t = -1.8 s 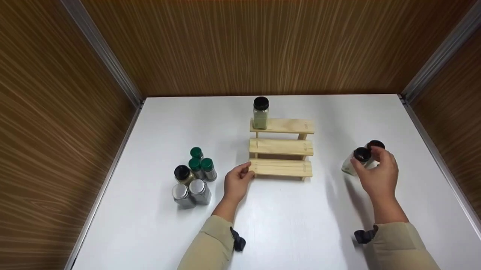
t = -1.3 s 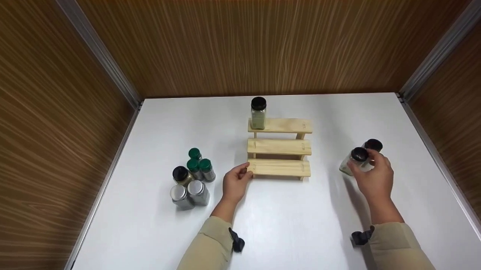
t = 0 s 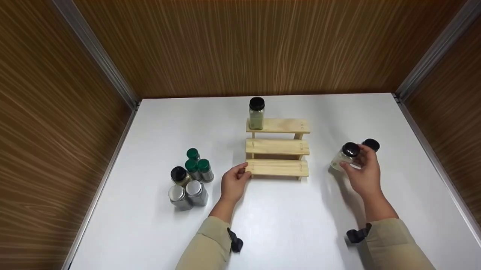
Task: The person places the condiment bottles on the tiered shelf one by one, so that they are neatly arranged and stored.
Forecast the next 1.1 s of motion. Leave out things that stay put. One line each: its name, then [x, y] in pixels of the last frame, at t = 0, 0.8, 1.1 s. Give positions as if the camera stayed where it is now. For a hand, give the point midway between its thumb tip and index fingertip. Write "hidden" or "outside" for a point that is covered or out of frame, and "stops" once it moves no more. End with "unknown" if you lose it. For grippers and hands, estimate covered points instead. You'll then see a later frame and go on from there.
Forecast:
black-capped jar of pale spice: [344, 157] [310, 119] [297, 114]
right hand: [352, 152] [317, 115] [304, 110]

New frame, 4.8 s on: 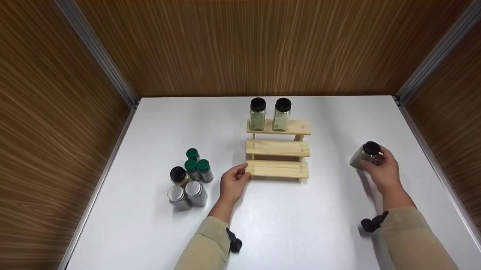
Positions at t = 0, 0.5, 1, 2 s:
black-capped jar of dark spice: [365, 155] [362, 154] [348, 130] [309, 113]
right hand: [372, 152] [366, 148] [352, 126] [315, 107]

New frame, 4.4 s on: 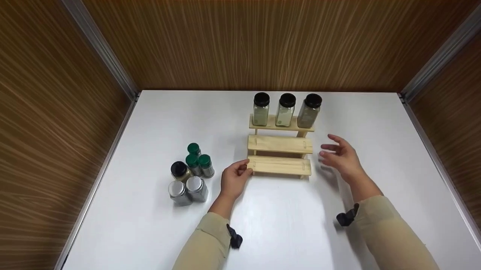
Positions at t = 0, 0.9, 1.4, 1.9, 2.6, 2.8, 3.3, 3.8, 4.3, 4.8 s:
silver-capped spice jar: [197, 189] [197, 189] [197, 189] [197, 189] [197, 189] [199, 186] [211, 187] [216, 187] [217, 187] [222, 183]
left hand: [255, 163] [255, 163] [254, 163] [250, 164] [205, 171] [209, 173] [219, 174] [223, 182] [224, 183] [228, 178]
right hand: [328, 142] [313, 164] stops

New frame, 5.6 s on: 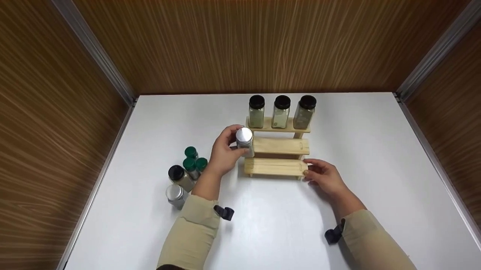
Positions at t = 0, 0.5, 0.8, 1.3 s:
silver-capped spice jar: [245, 142] [250, 138] stops
left hand: [251, 137] [256, 132] stops

